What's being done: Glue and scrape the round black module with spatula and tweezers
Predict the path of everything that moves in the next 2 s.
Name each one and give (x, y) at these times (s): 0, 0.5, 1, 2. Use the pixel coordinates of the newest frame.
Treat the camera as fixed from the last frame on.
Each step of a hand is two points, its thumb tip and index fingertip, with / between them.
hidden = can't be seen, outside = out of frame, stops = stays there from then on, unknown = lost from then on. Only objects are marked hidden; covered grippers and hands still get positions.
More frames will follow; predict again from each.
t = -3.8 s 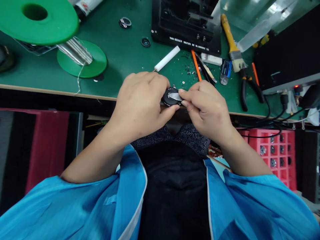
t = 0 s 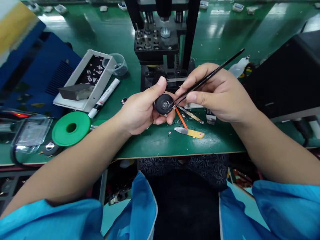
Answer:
left hand: (171, 66)/(174, 110) (171, 65)/(181, 109) (173, 69)/(184, 105) (165, 67)/(179, 102)
right hand: (182, 101)/(188, 88) (181, 105)/(185, 95) (181, 104)/(184, 94) (179, 101)/(183, 92)

